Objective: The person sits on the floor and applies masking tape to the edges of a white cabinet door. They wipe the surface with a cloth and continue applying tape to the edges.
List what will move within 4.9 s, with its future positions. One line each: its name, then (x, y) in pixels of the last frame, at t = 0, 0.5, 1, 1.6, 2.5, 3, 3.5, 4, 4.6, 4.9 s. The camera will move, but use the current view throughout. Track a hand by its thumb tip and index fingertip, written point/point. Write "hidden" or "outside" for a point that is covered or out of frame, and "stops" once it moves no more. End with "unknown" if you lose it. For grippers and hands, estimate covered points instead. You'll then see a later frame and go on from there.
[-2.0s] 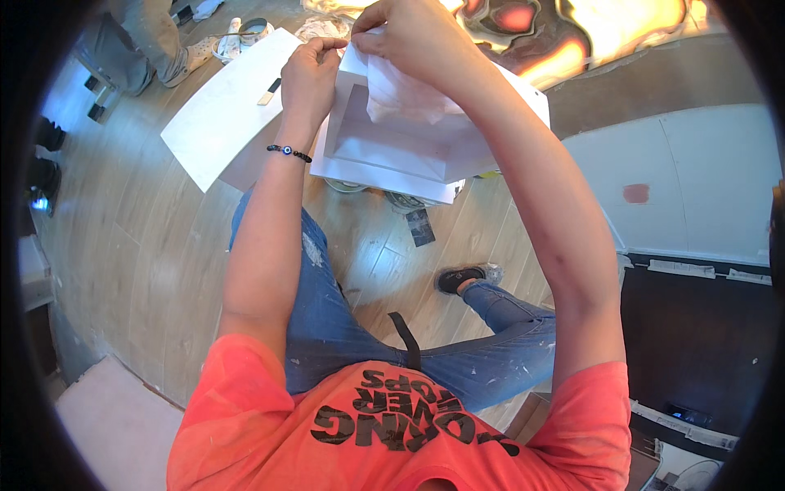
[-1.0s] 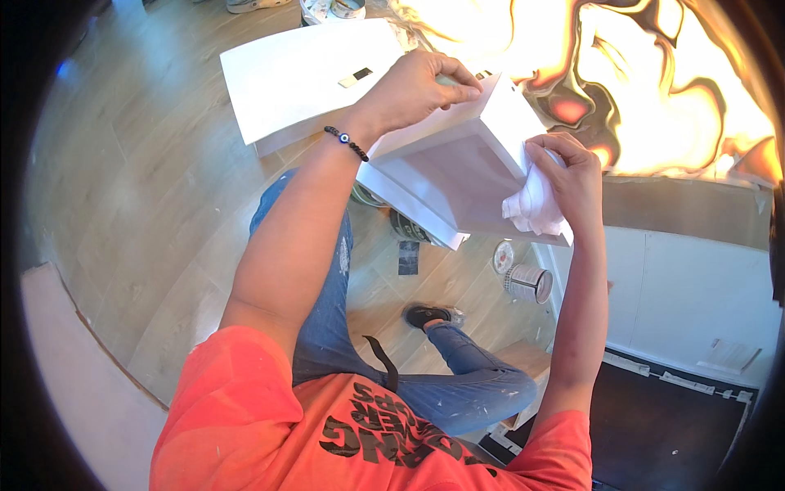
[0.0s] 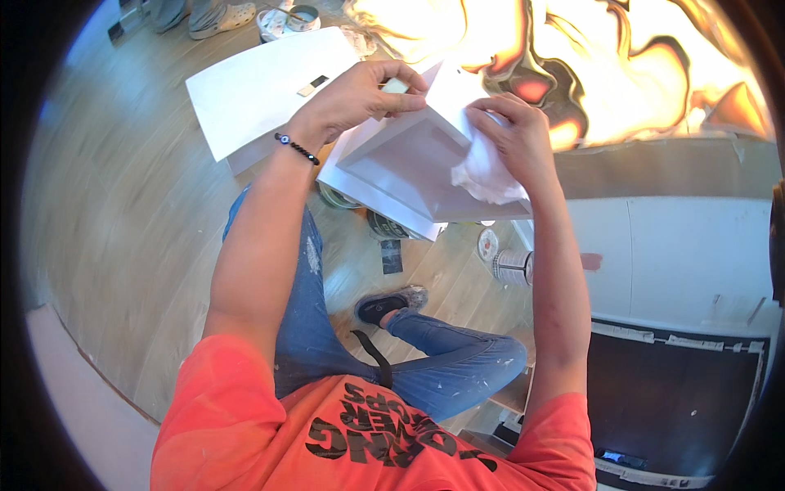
white wiping cloth: (486, 169) (475, 178) (454, 166) (469, 170) (468, 159) (495, 156) (486, 146) (464, 141) (438, 123) (428, 119)
left hand: (428, 101)/(423, 94) (426, 102)/(419, 94) (419, 100)/(415, 94) (421, 100)/(415, 93) (421, 100)/(414, 94) (422, 98)/(416, 92) (422, 99)/(416, 93) (422, 99)/(417, 95) (412, 96)/(408, 91) (410, 94)/(408, 89)
right hand: (474, 115)/(474, 110) (456, 128)/(457, 117) (436, 120)/(432, 112) (452, 134)/(456, 115) (458, 147)/(481, 119) (486, 140)/(484, 124) (465, 134)/(465, 118) (462, 144)/(455, 124) (441, 134)/(437, 118) (438, 129)/(432, 112)

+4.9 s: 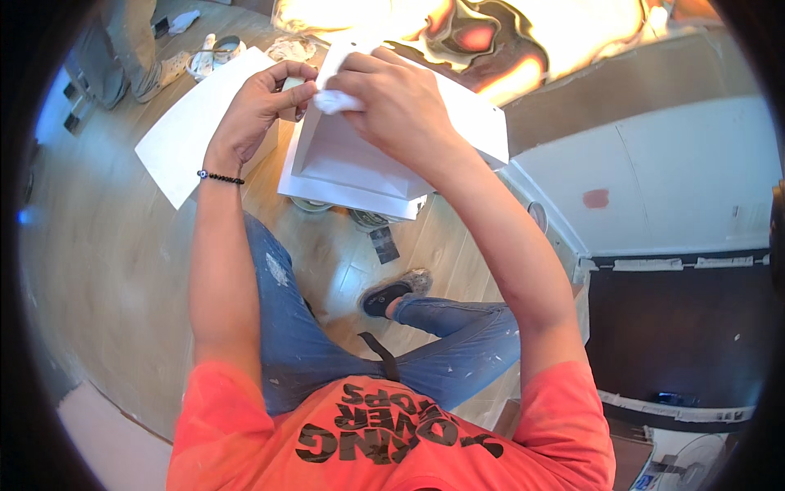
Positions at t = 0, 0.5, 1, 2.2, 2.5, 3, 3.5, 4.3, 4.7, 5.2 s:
white wiping cloth: (337, 102) (480, 149) (363, 60) (516, 218) (456, 229) (405, 220) (404, 174) (395, 196) (401, 167) (402, 172)
masking tape roll: (292, 86) (293, 96) (291, 92) (239, 47) (316, 33) (424, 35) (423, 32) hidden hidden hidden
left hand: (315, 85)/(316, 81) (317, 87)/(316, 81) (311, 86)/(312, 79) (268, 43)/(268, 41) outside (424, 48)/(420, 42) (420, 44)/(415, 40) stops
right hand: (350, 108)/(340, 93) (475, 153)/(469, 137) (352, 71)/(357, 55) (529, 183)/(524, 181) (473, 198)/(470, 195) (405, 197)/(406, 193) (407, 177)/(403, 170) (396, 204)/(393, 193) (400, 173)/(400, 165) (402, 178)/(399, 174)

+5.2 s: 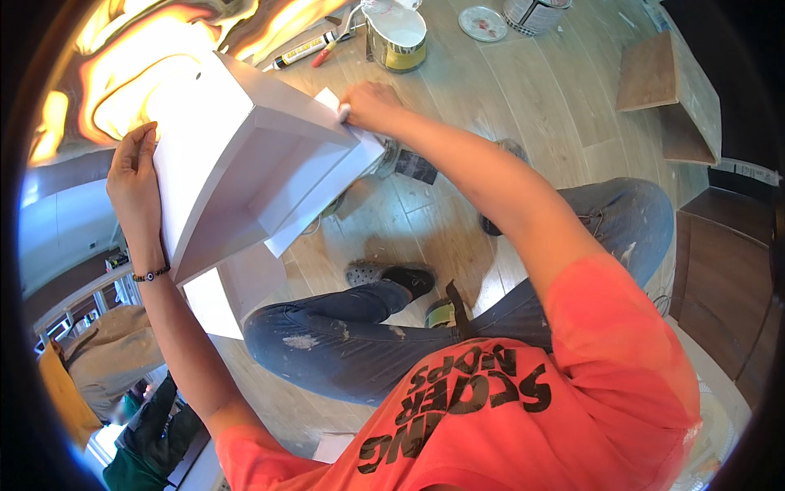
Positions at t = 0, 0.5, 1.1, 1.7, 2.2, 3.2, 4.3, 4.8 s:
white wiping cloth: (343, 113) (343, 114) (364, 121) (318, 83) (322, 88) (390, 143) (364, 156) (355, 167)
left hand: (149, 133)/(151, 127) (148, 135)/(150, 127) (150, 132)/(152, 125) (146, 131)/(150, 125) (148, 129)/(150, 122) (139, 142)/(143, 133) (130, 150)/(135, 142) (129, 152)/(134, 141)
right hand: (348, 118)/(344, 115) (351, 118)/(344, 115) (373, 134)/(366, 126) (325, 86)/(321, 85) (331, 89)/(325, 90) (371, 111)/(376, 100) (334, 127)/(340, 118) (325, 137)/(327, 126)

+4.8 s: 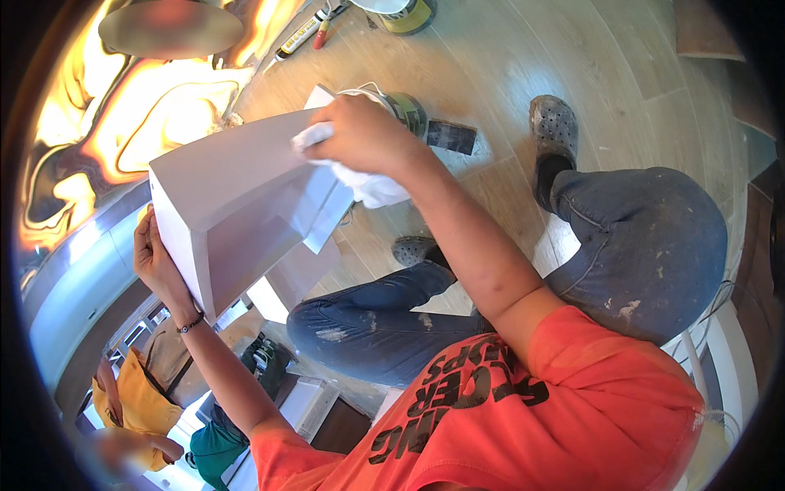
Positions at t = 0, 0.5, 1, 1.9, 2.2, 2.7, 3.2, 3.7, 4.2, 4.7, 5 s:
white wiping cloth: (356, 174) (247, 179) (213, 141) (156, 170) (210, 131) (327, 173) (209, 320) (271, 314) (263, 300) (259, 313) (259, 313)
masking tape roll: hidden hidden (147, 214) (148, 218) (145, 214) (147, 209) (161, 313) (217, 328) (245, 334) (289, 305) (324, 293)
left hand: (150, 221)/(152, 207) (152, 220)/(155, 208) (153, 221)/(155, 210) (155, 224)/(158, 213) (151, 220)/(154, 210) (156, 211)/(157, 201) (137, 296)/(124, 289) (259, 350)/(256, 340) (241, 324)/(238, 323) (317, 319)/(272, 284) (332, 310)/(297, 262)
right hand: (314, 154)/(319, 136) (221, 191)/(230, 165) (204, 153)/(215, 125) (164, 188)/(168, 158) (195, 154)/(197, 129) (308, 221)/(300, 202) (172, 379)/(149, 327) (271, 379)/(248, 365) (356, 243)/(358, 212) (308, 331)/(275, 276) (361, 318)/(301, 278)

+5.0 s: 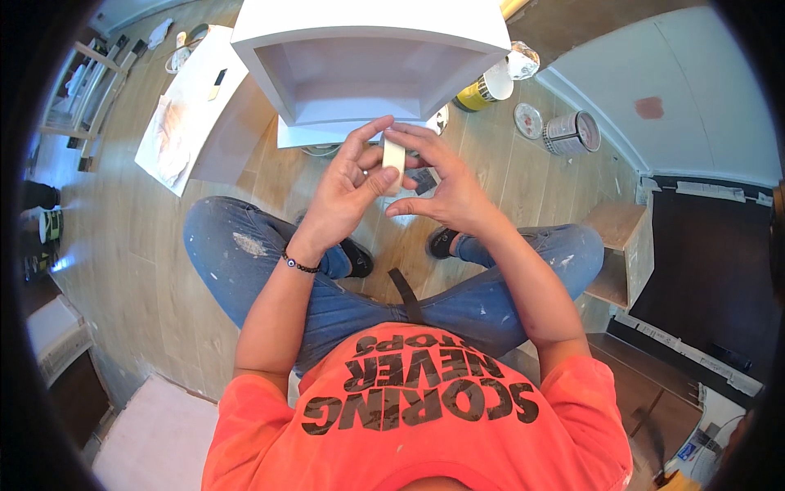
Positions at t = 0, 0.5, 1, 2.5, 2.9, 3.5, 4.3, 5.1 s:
masking tape roll: (392, 160) (415, 156) (413, 159) (391, 162) (362, 121) (355, 110) (363, 105) (367, 105)
left hand: (400, 176)/(390, 120) (407, 194)/(409, 158) (404, 195)/(411, 174) (398, 167)/(394, 149) (390, 117)/(368, 129) (394, 109)/(371, 112) (398, 101)/(382, 100) (407, 100)/(392, 96)
right hand: (388, 210)/(390, 131) (404, 187)/(418, 128) (402, 193)/(415, 136) (416, 153)/(418, 150) (439, 105)/(447, 97) (416, 132)/(422, 130) (411, 120)/(412, 116) (413, 118)/(409, 117)

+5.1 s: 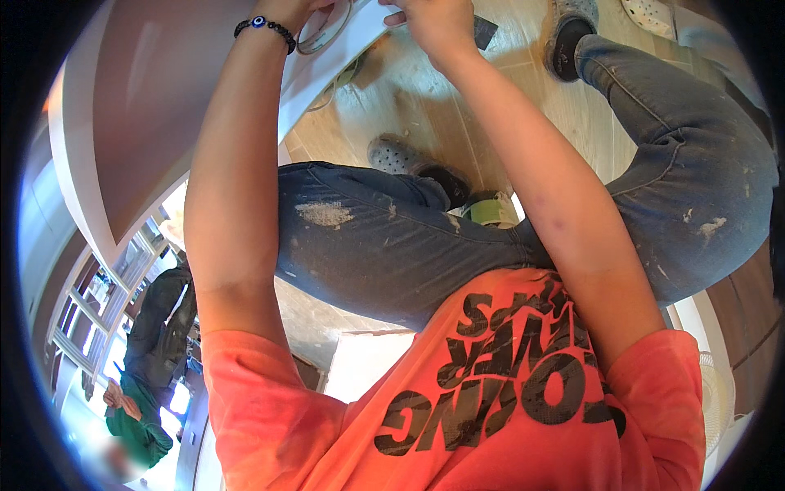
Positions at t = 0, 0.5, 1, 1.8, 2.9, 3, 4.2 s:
masking tape roll: (324, 25) (324, 26) (327, 25) (327, 27) (330, 23) (320, 38) (293, 62)
left hand: outside outside outside outside outside outside/(329, 2) (311, 31)/(298, 32)
right hand: outside outside outside outside (386, 17)/outside (377, 23)/outside (397, 11)/outside

